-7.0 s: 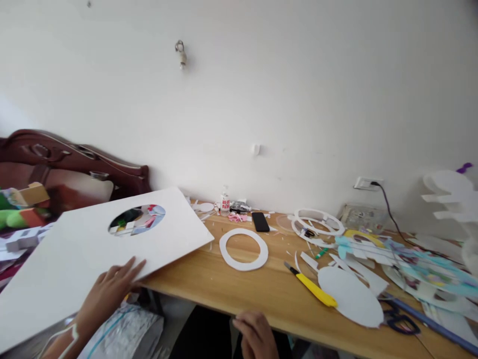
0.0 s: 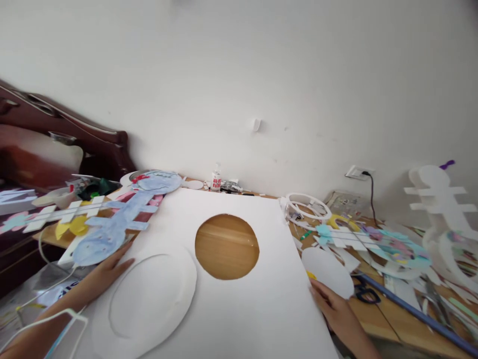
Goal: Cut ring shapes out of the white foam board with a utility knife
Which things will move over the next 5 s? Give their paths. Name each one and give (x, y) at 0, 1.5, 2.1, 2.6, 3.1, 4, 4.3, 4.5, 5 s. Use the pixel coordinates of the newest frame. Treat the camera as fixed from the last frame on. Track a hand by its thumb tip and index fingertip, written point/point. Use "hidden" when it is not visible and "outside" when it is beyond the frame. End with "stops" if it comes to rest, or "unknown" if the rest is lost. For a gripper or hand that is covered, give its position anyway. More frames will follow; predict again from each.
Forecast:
white foam board with a round hole: (220, 283) (249, 274) stops
flat white foam ring: (146, 302) (146, 302) (171, 285) (186, 275) (194, 281) stops
yellow utility knife: (311, 275) (312, 267) (315, 272) (253, 254) (249, 240) (225, 240) (237, 231) (240, 230) (235, 222)
right hand: (311, 290)/(306, 280) (315, 272)/(310, 257) (315, 276)/(312, 267) (254, 267)/(255, 245) (250, 242)/(251, 234) (228, 248)/(224, 238) (237, 240)/(239, 230) (246, 233)/(247, 230) (231, 218)/(230, 222)

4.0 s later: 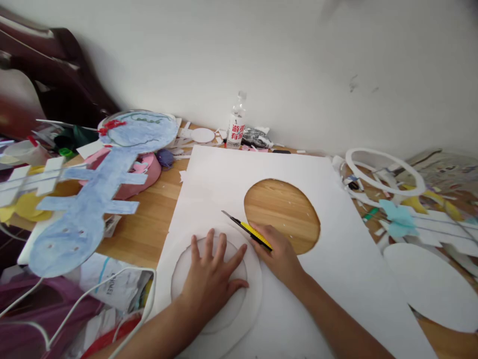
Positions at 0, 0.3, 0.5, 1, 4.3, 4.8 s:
yellow utility knife: (251, 232) (269, 217) (274, 218) (269, 209) (264, 219) (266, 224)
left hand: (246, 281)/(248, 246) (241, 277)/(248, 246) (238, 278)/(247, 246) (248, 298)/(258, 251) (250, 283)/(242, 238) (251, 282)/(242, 237)
right hand: (255, 241)/(249, 225) (268, 231)/(270, 212) (285, 222)/(284, 215) (262, 201)/(258, 202) (251, 223)/(242, 219) unknown

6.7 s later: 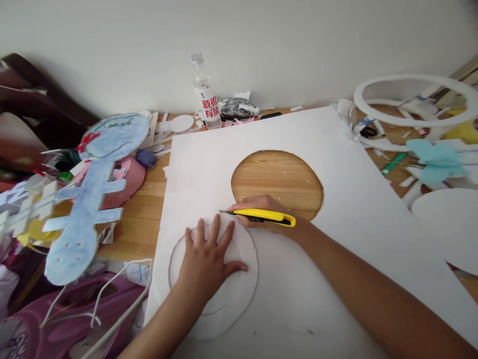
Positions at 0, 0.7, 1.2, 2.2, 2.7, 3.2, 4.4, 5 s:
yellow utility knife: (261, 216) (267, 222) (271, 229) (279, 243) (283, 249) (286, 255) (286, 295) (285, 310)

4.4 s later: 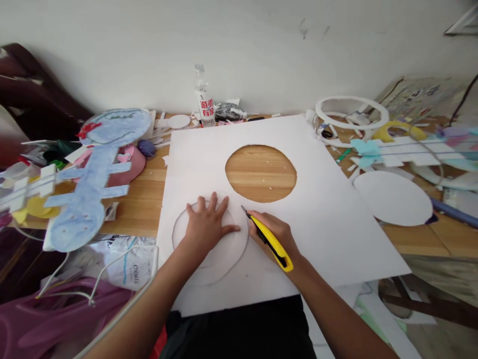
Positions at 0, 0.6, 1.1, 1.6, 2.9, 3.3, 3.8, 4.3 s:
yellow utility knife: (269, 239) (268, 250) (264, 260) (262, 271) (252, 307) (249, 302) (241, 308) (225, 317)
right hand: (254, 224)/(247, 213) (254, 233)/(247, 221) (254, 240)/(247, 227) (254, 248)/(248, 236) (239, 351)/(229, 338) (232, 342)/(253, 330) (220, 334)/(238, 334) (199, 334)/(213, 339)

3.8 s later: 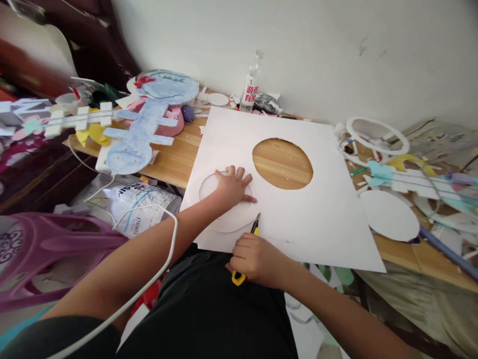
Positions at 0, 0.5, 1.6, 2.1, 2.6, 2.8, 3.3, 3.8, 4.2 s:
yellow utility knife: (247, 251) (232, 254) (212, 261) (221, 253) (211, 260) (211, 259) (216, 254) (209, 255) (199, 257)
right hand: (228, 262)/(241, 267) (211, 259)/(220, 266) (194, 275)/(196, 276) (200, 276)/(204, 265) (188, 286)/(195, 270) (186, 283)/(192, 271) (193, 279)/(197, 265) (184, 273)/(190, 266) (179, 266)/(180, 271)

